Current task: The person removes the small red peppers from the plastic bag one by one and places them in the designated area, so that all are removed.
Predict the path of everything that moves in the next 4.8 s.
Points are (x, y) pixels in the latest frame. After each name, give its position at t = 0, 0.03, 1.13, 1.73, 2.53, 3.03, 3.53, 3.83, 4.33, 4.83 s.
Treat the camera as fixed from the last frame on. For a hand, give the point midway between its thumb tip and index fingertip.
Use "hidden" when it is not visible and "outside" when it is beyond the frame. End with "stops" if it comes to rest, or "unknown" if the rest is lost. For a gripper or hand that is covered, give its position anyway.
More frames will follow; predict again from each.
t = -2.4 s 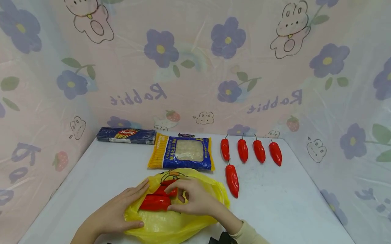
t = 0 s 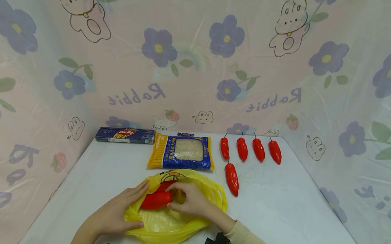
small red pepper: (156, 201) (157, 200) (180, 187) (192, 175) (212, 163) (229, 156) (249, 157) (252, 167) (251, 179) (249, 179)
right hand: (167, 201) (168, 200) (184, 180) (201, 167) (225, 154) (243, 148) (262, 149) (264, 156) (257, 166) (254, 166)

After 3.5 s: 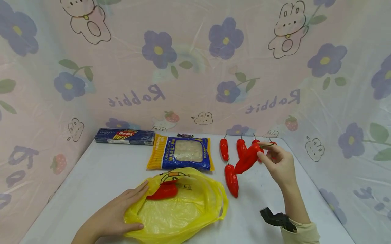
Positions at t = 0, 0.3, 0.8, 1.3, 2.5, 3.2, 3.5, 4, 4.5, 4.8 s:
small red pepper: (248, 158) (252, 169) (251, 180) (249, 179) (253, 179) (250, 179) stops
right hand: (261, 150) (263, 157) (256, 167) (253, 167) (252, 168) stops

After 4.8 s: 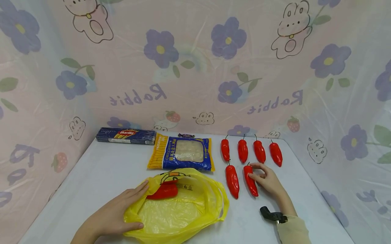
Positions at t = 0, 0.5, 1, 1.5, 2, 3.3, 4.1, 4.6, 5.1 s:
right hand: (252, 170) (252, 170) (253, 165) (241, 162) (224, 163) (172, 186) (164, 200) (166, 196) (171, 194)

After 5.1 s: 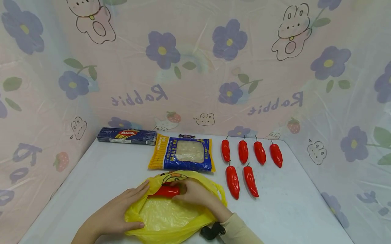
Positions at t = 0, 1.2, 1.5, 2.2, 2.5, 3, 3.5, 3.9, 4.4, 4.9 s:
small red pepper: (164, 192) (166, 191) (166, 192) (177, 178) (184, 169) (192, 164) (195, 160) (199, 156) (202, 155) (214, 155)
right hand: (171, 194) (176, 192) (177, 193) (190, 178) (199, 171) (208, 166) (213, 161) (216, 158) (220, 154) (230, 151)

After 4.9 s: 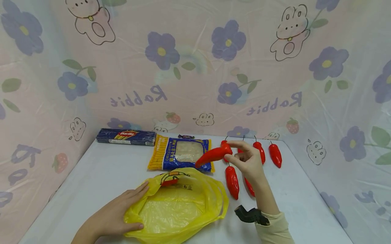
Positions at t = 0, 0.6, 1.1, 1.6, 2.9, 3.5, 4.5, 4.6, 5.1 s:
small red pepper: (213, 155) (245, 165) (262, 175) (264, 183) (271, 185) stops
right hand: (229, 151) (257, 154) (270, 160) (269, 168) (269, 173) (268, 172) (251, 159) (244, 159) (210, 166)

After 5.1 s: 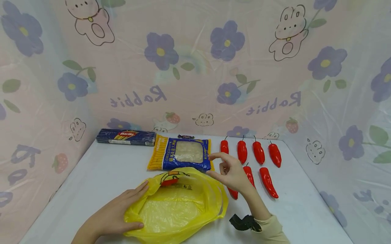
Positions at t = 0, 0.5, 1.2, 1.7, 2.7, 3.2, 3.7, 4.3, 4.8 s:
small red pepper: (169, 182) (169, 182) (169, 182) (168, 179) (167, 182) (168, 183) (174, 183) (197, 172) (208, 166)
left hand: (149, 206) (149, 205) (146, 198) stops
right hand: (209, 166) (179, 186) (169, 188) (171, 184) (171, 183) (175, 183) (185, 180) (204, 165) (216, 159)

